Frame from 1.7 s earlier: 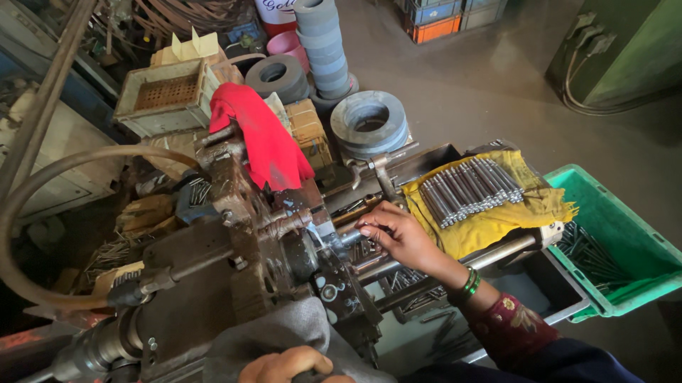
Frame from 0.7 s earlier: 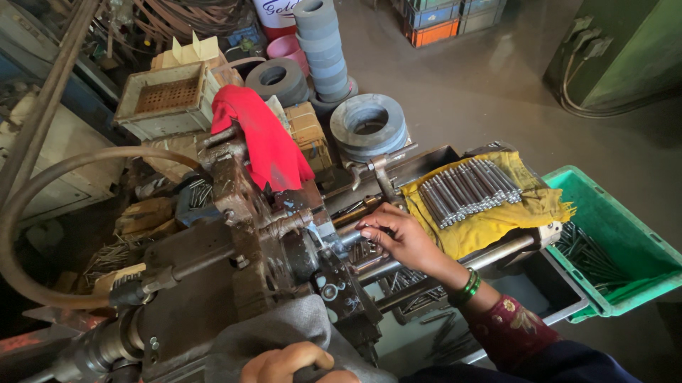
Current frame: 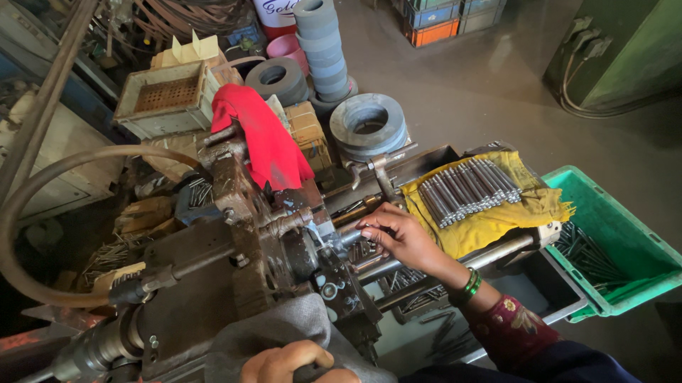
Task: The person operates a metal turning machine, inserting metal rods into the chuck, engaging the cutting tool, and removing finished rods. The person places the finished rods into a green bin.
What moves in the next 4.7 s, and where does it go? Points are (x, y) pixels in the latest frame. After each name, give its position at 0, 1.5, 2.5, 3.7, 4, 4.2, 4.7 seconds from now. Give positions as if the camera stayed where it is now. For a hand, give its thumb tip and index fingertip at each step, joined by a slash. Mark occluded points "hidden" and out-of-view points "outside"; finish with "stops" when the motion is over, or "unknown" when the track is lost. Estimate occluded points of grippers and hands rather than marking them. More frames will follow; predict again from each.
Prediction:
small steel rod: (360, 228) (362, 228) (364, 227) (342, 229) (324, 239) (325, 239) (355, 221)
right hand: (366, 234)/(359, 227) (366, 235)/(360, 228) (365, 237)/(358, 224) (342, 236)/(344, 230) (324, 246)/(332, 244) (325, 247)/(331, 244) (371, 217)/(363, 214)

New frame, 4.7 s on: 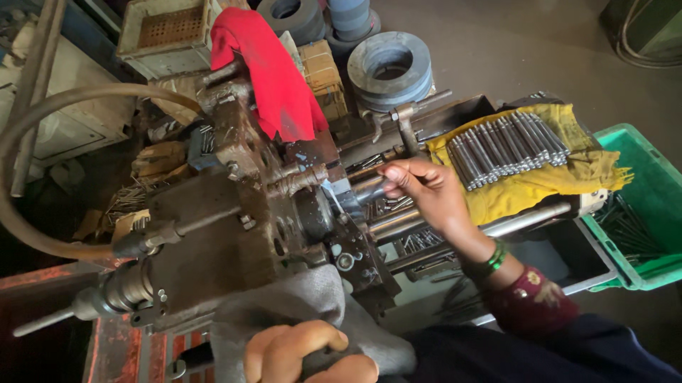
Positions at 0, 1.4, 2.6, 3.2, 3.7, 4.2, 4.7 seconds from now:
small steel rod: (373, 179) (338, 206) (336, 205) (349, 202) (341, 202) stops
left hand: (363, 371)/(358, 375) (363, 354)/(360, 358) (333, 354)/(322, 343) (294, 350)/(290, 343) (298, 340)/(293, 337) (354, 371)/(326, 375) (362, 377)/(333, 375)
right hand: (391, 174)/(383, 171) (367, 207)/(337, 192) (369, 218)/(338, 198) (378, 217)/(339, 192) (373, 220)/(340, 197) (379, 220)/(343, 199) (380, 224)/(343, 200)

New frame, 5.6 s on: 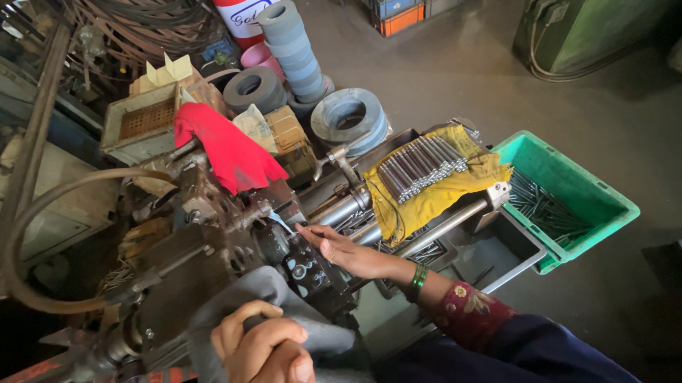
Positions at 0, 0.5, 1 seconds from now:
right hand: (322, 248)/(299, 228) (323, 248)/(299, 230) (336, 258)/(312, 233)

